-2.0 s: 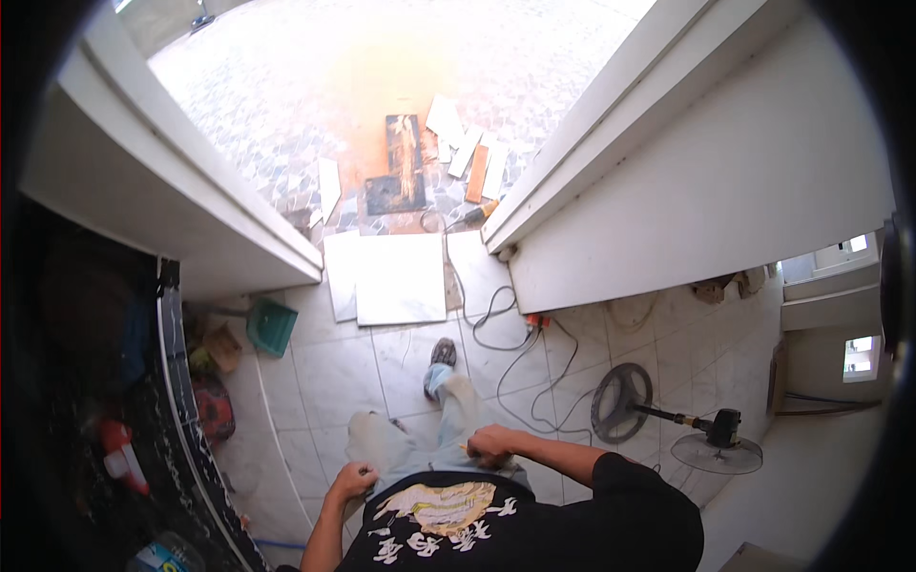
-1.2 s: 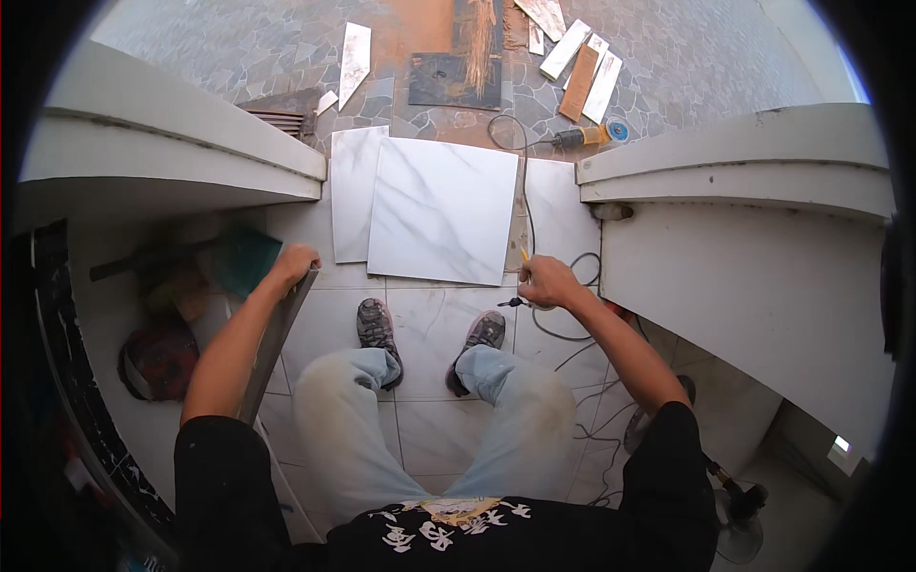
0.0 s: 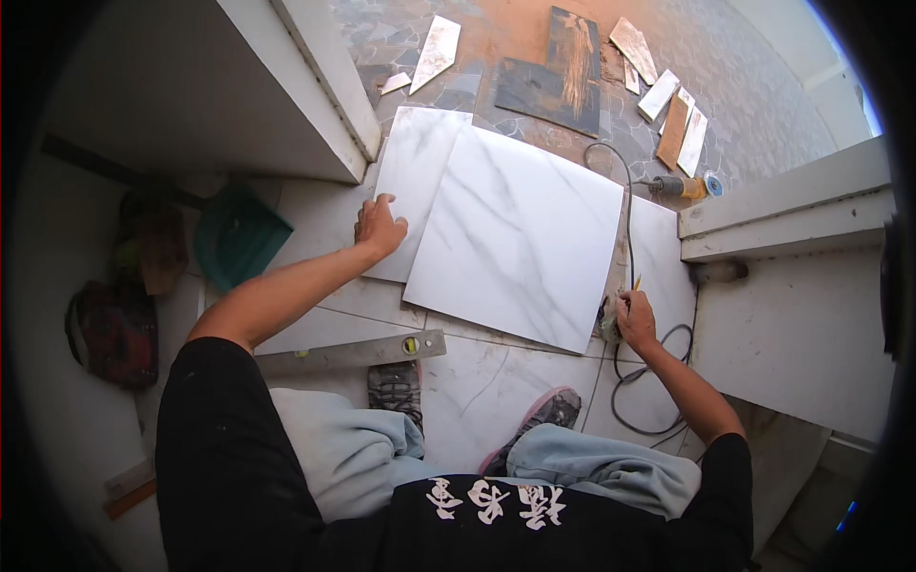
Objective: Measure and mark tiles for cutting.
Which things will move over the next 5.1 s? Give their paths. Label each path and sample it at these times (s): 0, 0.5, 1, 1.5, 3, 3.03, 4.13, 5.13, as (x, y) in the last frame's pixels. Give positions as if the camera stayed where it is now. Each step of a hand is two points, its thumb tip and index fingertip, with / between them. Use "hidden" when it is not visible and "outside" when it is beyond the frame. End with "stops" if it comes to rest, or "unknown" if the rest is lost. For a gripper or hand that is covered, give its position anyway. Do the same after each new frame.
narrow white marble tile: (412, 186) (409, 189) (407, 187) (409, 187) (263, 166) (264, 164) (261, 175) (252, 175)
yellow pencil: (637, 286) (623, 259) (598, 243) (565, 251) (599, 269) (600, 269) (623, 298) hidden
left hand: (403, 222)/(391, 201) (395, 188)/(382, 186) (393, 180)/(387, 178) (397, 166)/(390, 163) (227, 156)/(233, 141) (225, 157)/(231, 142) (211, 151)/(205, 143) (470, 236)/(459, 243)
right hand: (619, 302)/(623, 299) (601, 280)/(609, 273) (585, 269)/(586, 259) (558, 282)/(557, 268) (592, 295)/(591, 288) (593, 294)/(592, 287) (614, 320)/(618, 314) (614, 275)/(613, 287)

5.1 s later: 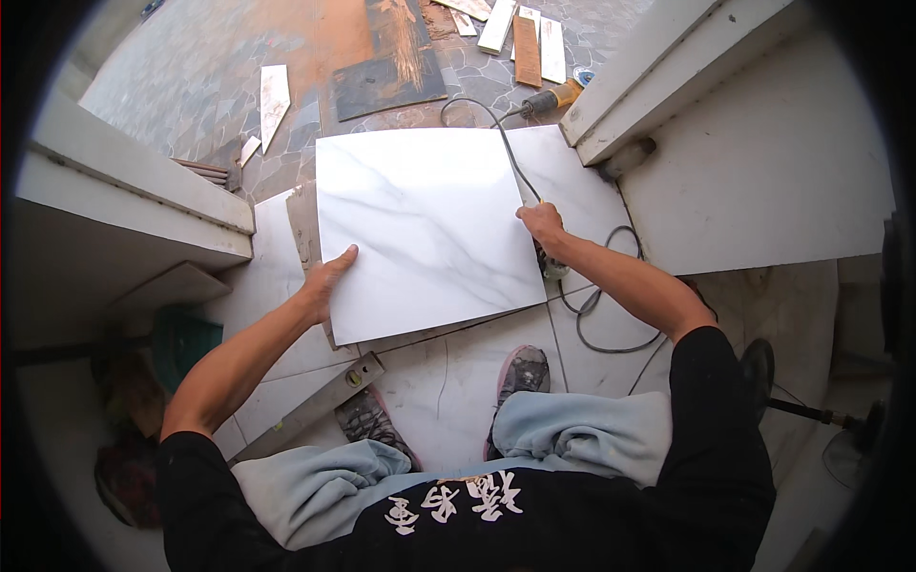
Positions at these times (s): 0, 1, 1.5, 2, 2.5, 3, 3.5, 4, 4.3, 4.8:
large square white marble tile: (425, 229) (366, 193) (461, 64) (483, 85) (471, 68) (474, 59) (432, 207) (463, 269) (403, 232) (410, 241)
metal spirit level: (303, 413) (303, 413) (303, 413) (376, 380) (260, 360) (253, 370) (248, 342) stops
yellow pencil: hidden (445, 230) hidden hidden hidden hidden (590, 216) (557, 339) (488, 229) (497, 224)
left hand: (353, 255)/(352, 265) (340, 145)/(377, 172) (262, 166)/(278, 162) (369, 414)/(363, 365) (284, 291)/(266, 248) (276, 266)/(272, 241) (284, 189)/(326, 206) (345, 227)/(357, 245) (288, 234)/(308, 247) (301, 244)/(318, 256)
right hand: (520, 216)/(527, 226) (448, 348)/(418, 233) outside outside outside outside (561, 260)/(550, 228) (554, 339)/(539, 333) (514, 244)/(483, 233) (514, 240)/(495, 221)

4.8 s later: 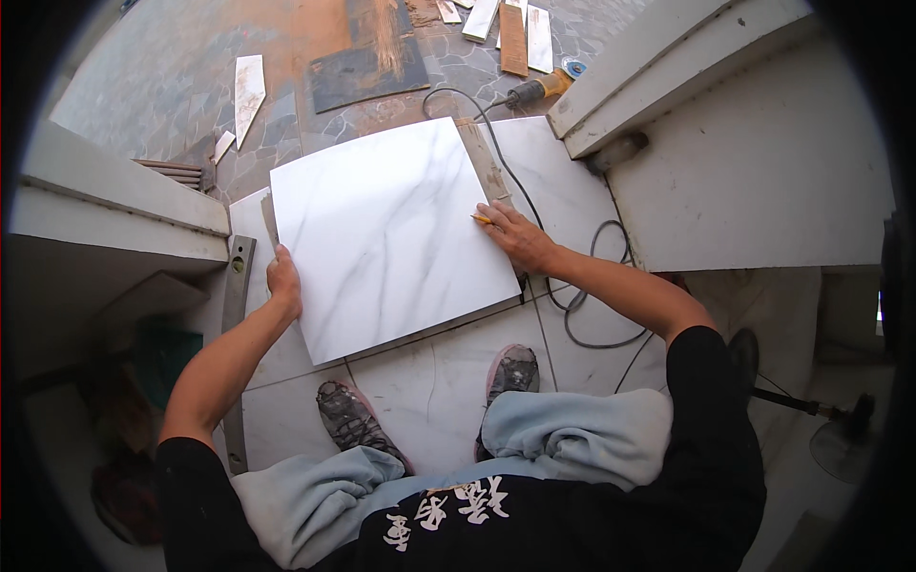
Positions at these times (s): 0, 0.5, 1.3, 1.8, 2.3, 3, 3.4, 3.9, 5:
green tape measure: (530, 266) (530, 266) (530, 266) (453, 251) (347, 310) (370, 315) (318, 342) (328, 341) (331, 339)
yellow pencil: (482, 219) (488, 196) (520, 187) (468, 210) (355, 277) (375, 288) (407, 277) (408, 280) (432, 286)
left hand: (279, 244)/(297, 255) (286, 248)/(293, 259) (320, 276)/(310, 246) (379, 259)/(394, 256) (329, 281)/(357, 293) (384, 333)/(363, 288) (324, 345)/(324, 345) (336, 341)/(336, 336) (339, 343)/(338, 340)
right hand: (501, 235)/(481, 216) (496, 234)/(478, 203) (514, 219)/(516, 198) (461, 242)/(470, 245) (354, 300)/(347, 298) (374, 311)/(375, 305) (409, 306)/(412, 305) (411, 307)/(411, 304) (424, 290)/(424, 287)

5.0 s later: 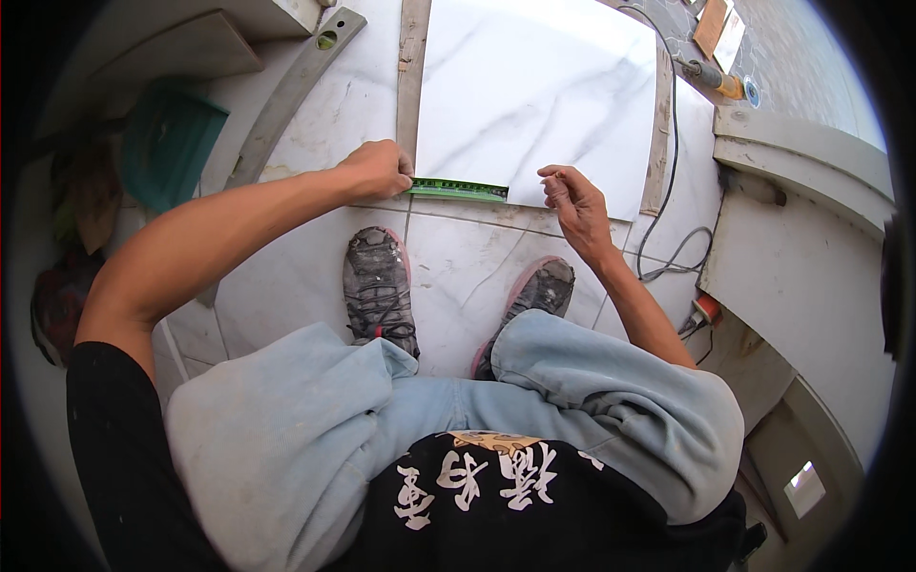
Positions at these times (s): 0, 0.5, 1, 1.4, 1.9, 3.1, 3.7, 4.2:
green tape measure: (391, 176) (389, 175) (389, 175) (389, 175) (390, 176) (389, 176) outside outside
yellow pencil: (554, 182) (524, 197) (521, 196) (521, 196) (521, 196) (517, 195) (636, 76) outside
left hand: (405, 186)/(401, 181) (402, 186)/(399, 183) (403, 185)/(400, 183) (402, 185)/(399, 183) (401, 185)/(398, 181) (400, 186)/(398, 182) outside outside
right hand: (545, 181)/(542, 176) (517, 200)/(516, 192) (521, 199)/(513, 193) unknown

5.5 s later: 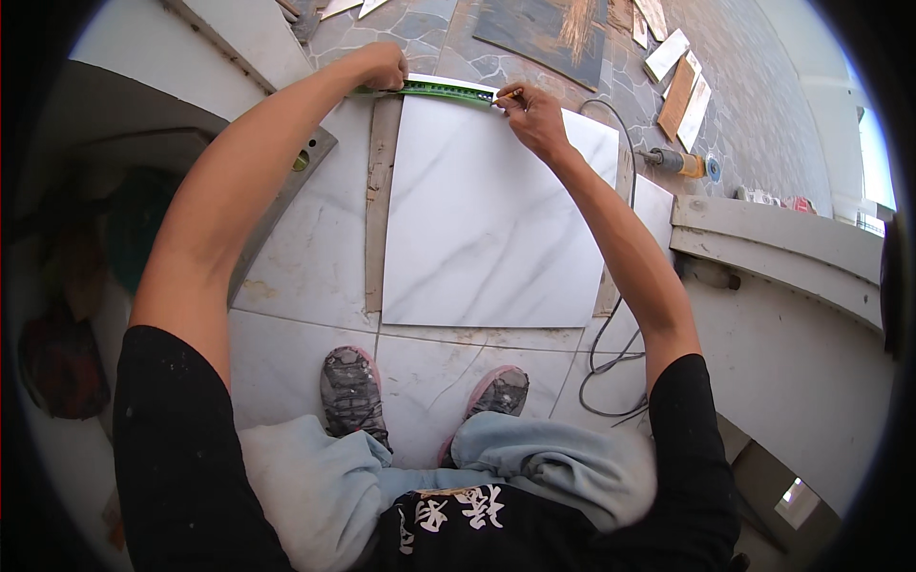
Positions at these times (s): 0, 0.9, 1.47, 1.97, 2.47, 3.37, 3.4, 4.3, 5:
metal spirit level: (272, 222) (272, 222) (236, 252) (385, 236) (480, 279) (484, 263) (485, 263) (482, 256) (499, 275)
green tape measure: (381, 79) (319, 188) (274, 350) stops
yellow pencil: (508, 96) (577, 171) (575, 284) (490, 344) (453, 348) (460, 339) stops
left hand: (397, 87)/(399, 81) (364, 153)/(346, 172) (250, 248)/(230, 220) (415, 144)/(383, 81) (465, 178)/(414, 143) unknown
right hand: (504, 100)/(500, 97) (573, 171)/(567, 173) (575, 280)/(568, 279) (483, 347)/(468, 341) (435, 356)/(434, 336) (446, 345)/(447, 321) stops

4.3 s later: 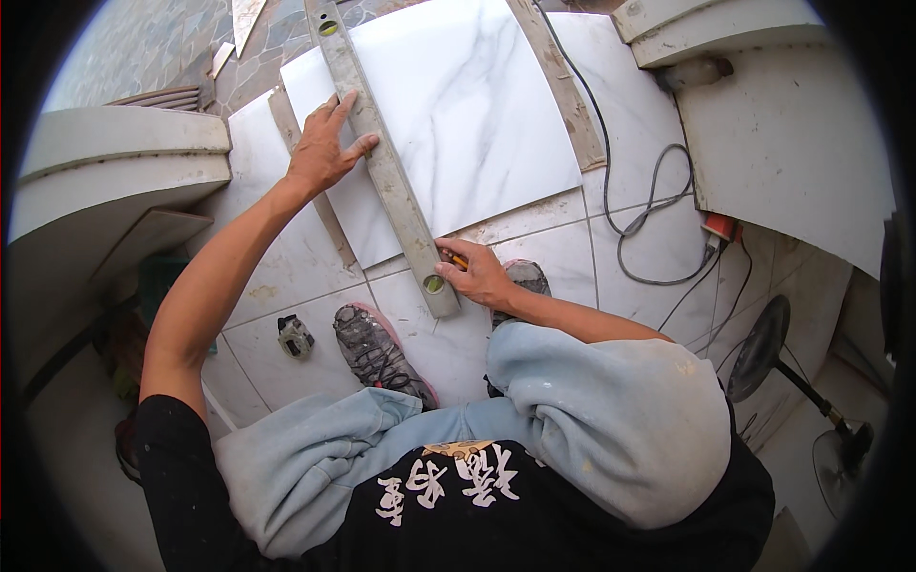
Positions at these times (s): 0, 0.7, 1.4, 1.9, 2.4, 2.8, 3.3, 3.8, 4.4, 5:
yellow pencil: (454, 259) (456, 258) (458, 259) (458, 258) (457, 259) (457, 260) (458, 259) (458, 259) (469, 250) (402, 77)
right hand: (438, 267)/(437, 243) (440, 268)/(437, 246) (442, 268)/(437, 245) (442, 268)/(436, 246) (441, 267)/(437, 245) (442, 266)/(435, 245) (441, 267)/(436, 247) (441, 267)/(436, 245) (458, 256)/(452, 245) (410, 80)/(410, 76)

